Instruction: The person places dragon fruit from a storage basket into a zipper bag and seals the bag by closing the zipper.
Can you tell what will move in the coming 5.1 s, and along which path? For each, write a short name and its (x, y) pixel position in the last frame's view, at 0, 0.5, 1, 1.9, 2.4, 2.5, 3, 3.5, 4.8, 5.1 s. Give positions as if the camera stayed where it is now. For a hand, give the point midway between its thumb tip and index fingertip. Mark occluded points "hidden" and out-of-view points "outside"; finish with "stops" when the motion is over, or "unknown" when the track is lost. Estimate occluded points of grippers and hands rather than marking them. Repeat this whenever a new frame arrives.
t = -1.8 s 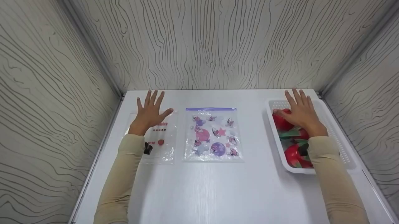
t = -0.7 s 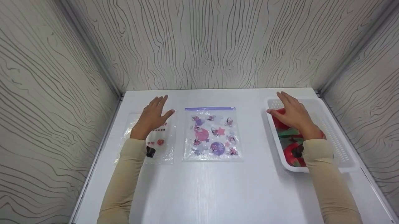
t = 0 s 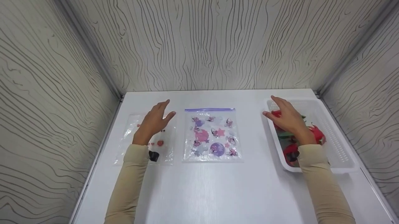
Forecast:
left hand: (177, 112) (178, 114) (179, 116) (182, 120) (184, 122) (184, 123) (185, 125) (186, 127) (188, 133) (188, 134)
right hand: (272, 110) (268, 112) (263, 114) (256, 118) (254, 120) (254, 120) (251, 123) (247, 126) (245, 132) (245, 134)

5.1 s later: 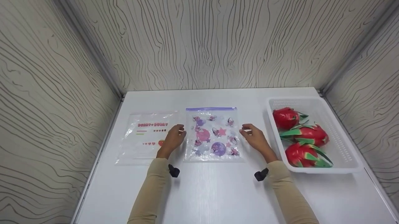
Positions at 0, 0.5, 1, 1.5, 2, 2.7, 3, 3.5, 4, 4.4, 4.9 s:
left hand: (189, 134) (190, 136) (189, 137) (190, 138) (191, 141) (190, 140) (191, 137) (192, 131) (193, 128) stops
right hand: (246, 134) (246, 137) (246, 138) (246, 139) (245, 142) (247, 140) (247, 137) (248, 136) (247, 136) (247, 133) (247, 127)

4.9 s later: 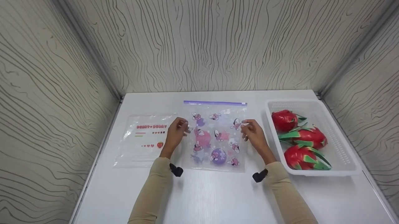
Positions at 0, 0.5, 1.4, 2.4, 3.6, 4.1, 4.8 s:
clear cartoon-print bag with purple zipper: (215, 135) (218, 137) (219, 131) (221, 127) (216, 128) (213, 128) (211, 129)
left hand: (192, 128) (194, 125) (196, 121) (212, 122) (227, 118) (227, 119) (224, 121)
right hand: (246, 129) (248, 127) (246, 126) (244, 128) (237, 132) (234, 138) (229, 140)

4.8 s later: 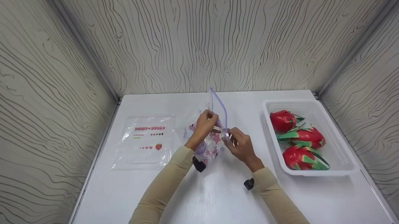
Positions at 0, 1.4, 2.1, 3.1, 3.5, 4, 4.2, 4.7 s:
clear cartoon-print bag with purple zipper: (209, 131) (215, 132) (214, 136) (212, 139) (210, 139) stops
left hand: (222, 122) (227, 128) (223, 133) (210, 131) (206, 131) (208, 130) stops
right hand: (228, 141) (231, 132) (231, 138) (240, 142) (241, 143) (234, 140) (234, 138) (237, 138)

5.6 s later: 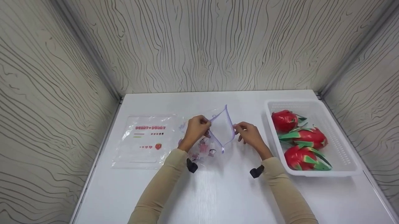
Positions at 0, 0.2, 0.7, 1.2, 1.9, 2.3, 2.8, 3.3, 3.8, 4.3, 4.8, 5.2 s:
right hand: (239, 132) (241, 130) (247, 124) (252, 120) (259, 116) (264, 115) (272, 114) (277, 114) (281, 115) (284, 117) (288, 119) (291, 121)

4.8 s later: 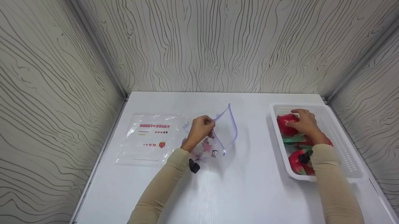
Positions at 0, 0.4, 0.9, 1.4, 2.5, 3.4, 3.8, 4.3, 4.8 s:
red dragon fruit: (291, 124) (291, 124) (291, 125) (291, 125) (291, 126) (290, 122) (290, 120) (290, 117) (289, 114)

